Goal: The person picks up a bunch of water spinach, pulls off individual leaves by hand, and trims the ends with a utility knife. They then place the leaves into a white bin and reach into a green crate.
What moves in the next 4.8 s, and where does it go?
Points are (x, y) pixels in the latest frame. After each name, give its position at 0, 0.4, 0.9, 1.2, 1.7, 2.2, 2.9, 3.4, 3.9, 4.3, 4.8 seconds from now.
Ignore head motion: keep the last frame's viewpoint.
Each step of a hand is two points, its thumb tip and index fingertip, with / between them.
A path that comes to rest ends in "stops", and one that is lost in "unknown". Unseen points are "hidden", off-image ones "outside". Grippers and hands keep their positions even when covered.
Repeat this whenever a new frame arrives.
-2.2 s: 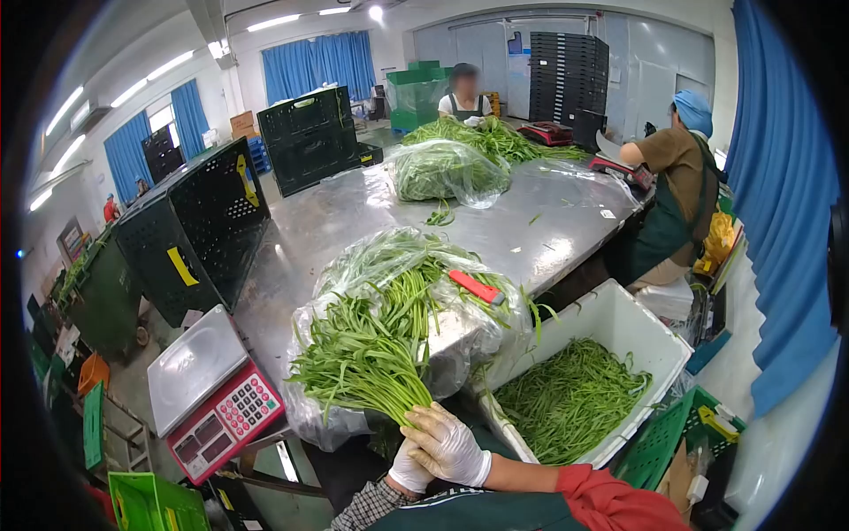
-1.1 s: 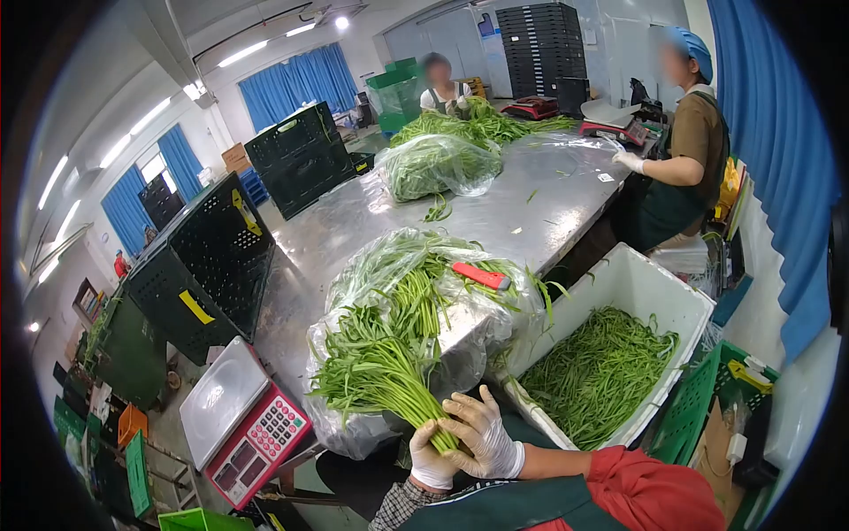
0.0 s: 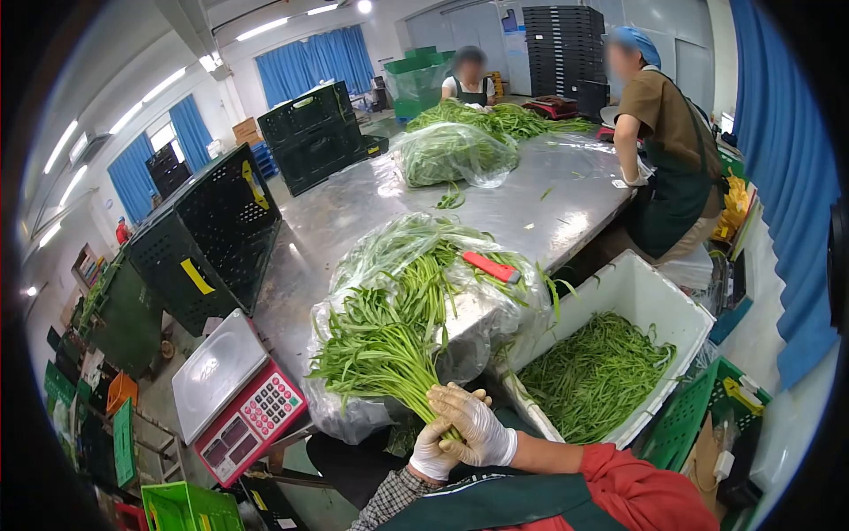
thick bunch of water spinach: (387, 361) (389, 363) (382, 361) (384, 364) (385, 354) (387, 351) (553, 255) (601, 240) (644, 211) (518, 163) (720, 268)
left hand: (444, 418)/(464, 390) (443, 425)/(458, 419) (438, 437)/(461, 434) (435, 438)/(462, 435) (376, 423)/(412, 404) (361, 417)/(401, 393) (421, 410)/(441, 411) (446, 403)/(455, 410) (438, 401)/(445, 406) (442, 404)/(450, 406) (450, 401)/(458, 408)
right hand: (441, 444)/(435, 401) (447, 416)/(435, 408) (423, 431)/(411, 429) (419, 437)/(406, 427) (398, 430)/(391, 410) (393, 433)/(389, 417) (556, 302)/(549, 281) (594, 261)/(590, 252) (626, 213)/(624, 208) (529, 205)/(532, 205) (686, 258)/(686, 263)

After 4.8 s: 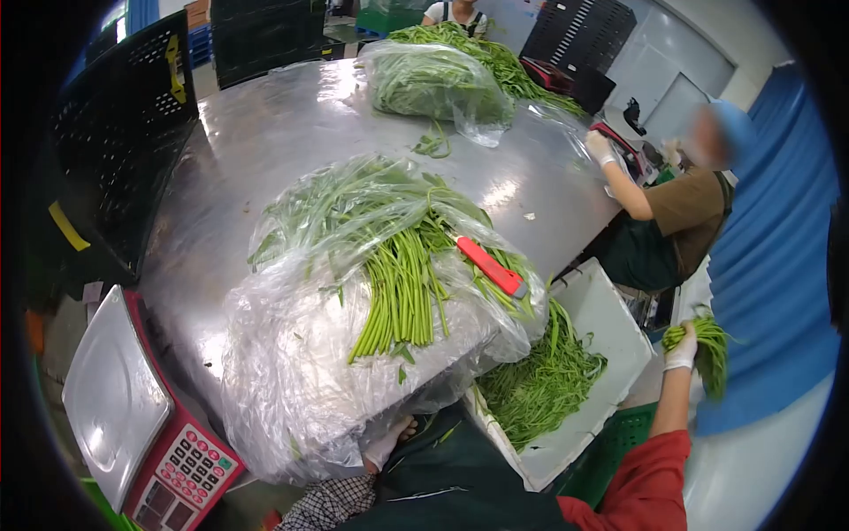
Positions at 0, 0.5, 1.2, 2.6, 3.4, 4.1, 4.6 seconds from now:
thick bunch of water spinach: (707, 345) (583, 151) (534, 185) stops
right hand: (680, 319)/(679, 324) (594, 227)/(598, 217) (577, 242)/(576, 234) (578, 244)/(579, 234) (563, 227)/(557, 225) (566, 229)/(573, 212) (562, 234)/(584, 202)

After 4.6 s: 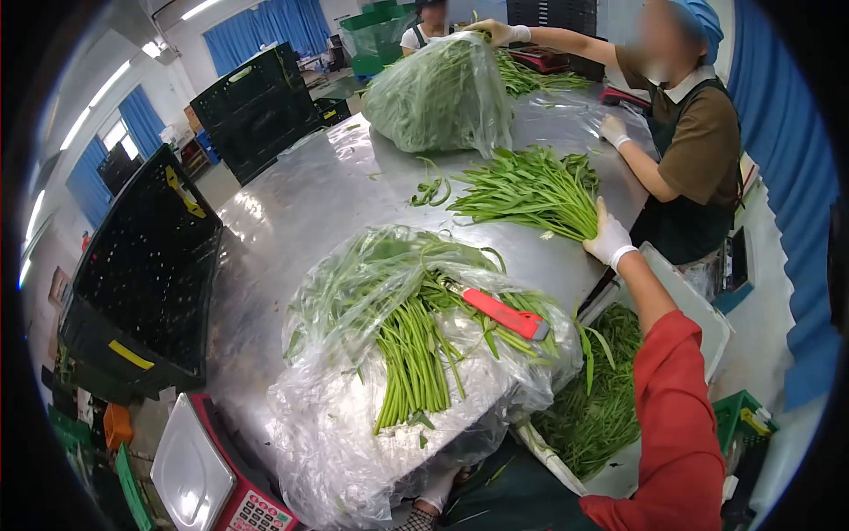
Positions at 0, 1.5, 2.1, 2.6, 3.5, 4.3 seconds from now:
bunch of water spinach: (410, 335) (404, 337) (393, 334) (361, 327) (331, 320) (353, 323)
left hand: (459, 462)/(467, 469) (388, 397)/(383, 382) (386, 357)/(383, 365) (366, 374)/(371, 364) (328, 358)/(337, 356) (367, 368)/(376, 362)
right hand: (586, 244)/(602, 197) (447, 374)/(449, 359) (399, 375)/(408, 381) (380, 382)/(376, 384) (399, 370)/(402, 367) (373, 395)/(378, 381)

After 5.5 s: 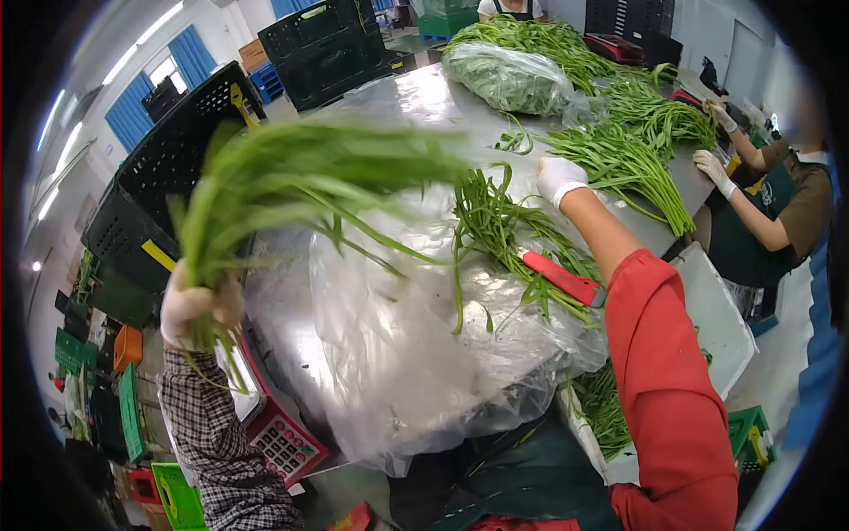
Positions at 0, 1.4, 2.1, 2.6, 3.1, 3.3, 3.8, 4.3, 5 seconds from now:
bunch of water spinach: (259, 179) (431, 411) (420, 425) (416, 440) (428, 423) (429, 430) stops
large clear plastic bag: (444, 312) (449, 351) stops
left hand: (204, 291)/(232, 252) (505, 454)/(504, 434) (493, 470)/(495, 451) (472, 479)/(483, 451) (499, 491)/(496, 448) (512, 495)/(504, 452) (492, 505)/(507, 460) (489, 507)/(506, 459) (499, 495)/(507, 448)
right hand: (544, 172)/(543, 172) (532, 486)/(538, 469) (534, 491)/(533, 489) (547, 489)/(539, 455) (534, 459)/(498, 452) (527, 474)/(498, 458) (517, 481)/(514, 477) (523, 472)/(524, 466) (527, 480)/(520, 474)

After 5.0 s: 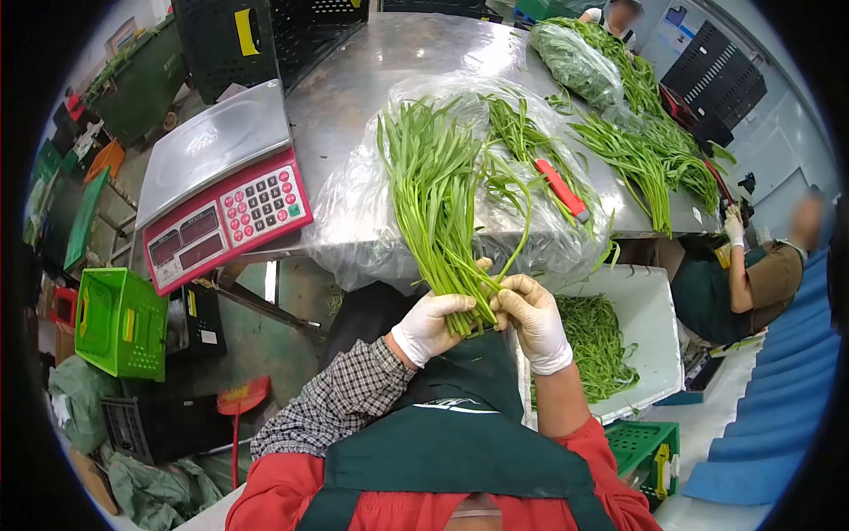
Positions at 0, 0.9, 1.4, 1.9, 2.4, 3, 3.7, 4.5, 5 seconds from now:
single water spinach sprig: hidden hidden hidden hidden hidden hidden hidden (479, 253) (498, 198)
right hand: (500, 297)/(494, 291) (491, 291)/(483, 297) (479, 291)/(475, 290) (478, 280)/(477, 283) (493, 270)/(485, 275) (492, 277)/(483, 266) (483, 306)/(490, 287) (493, 285)/(490, 281) (542, 242)/(528, 242)

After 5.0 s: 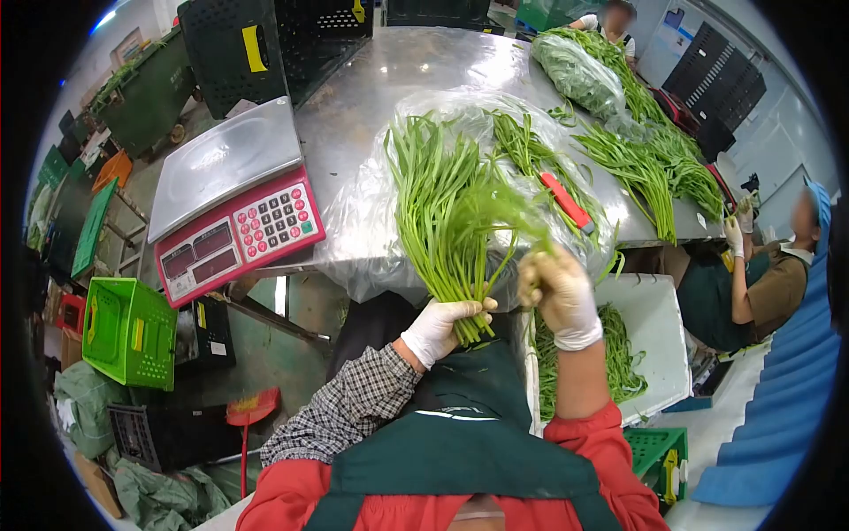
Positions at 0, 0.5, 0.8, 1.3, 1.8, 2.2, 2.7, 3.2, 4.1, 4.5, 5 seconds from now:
bunch of water spinach: (439, 222) (434, 222) (442, 220) (445, 206) (502, 242) (502, 243) (436, 254) (441, 253) (431, 241) (433, 247) (429, 240)
left hand: (478, 305)/(486, 287) (473, 300)/(495, 275) (481, 304)/(497, 277) (489, 295)/(491, 283) (464, 335)/(459, 315) (468, 355)/(466, 333) (451, 382)/(482, 373) (472, 365)/(490, 371) (477, 359)/(486, 359) stops
right hand: (547, 256)/(534, 256) (595, 289)/(562, 273) (544, 286)/(519, 263) (515, 291)/(509, 260) (451, 313)/(445, 304) (464, 316)/(453, 311) (454, 339)/(428, 332) (454, 327)/(435, 334) (483, 324)/(492, 321) (490, 319)/(493, 309) (476, 315)/(479, 311)

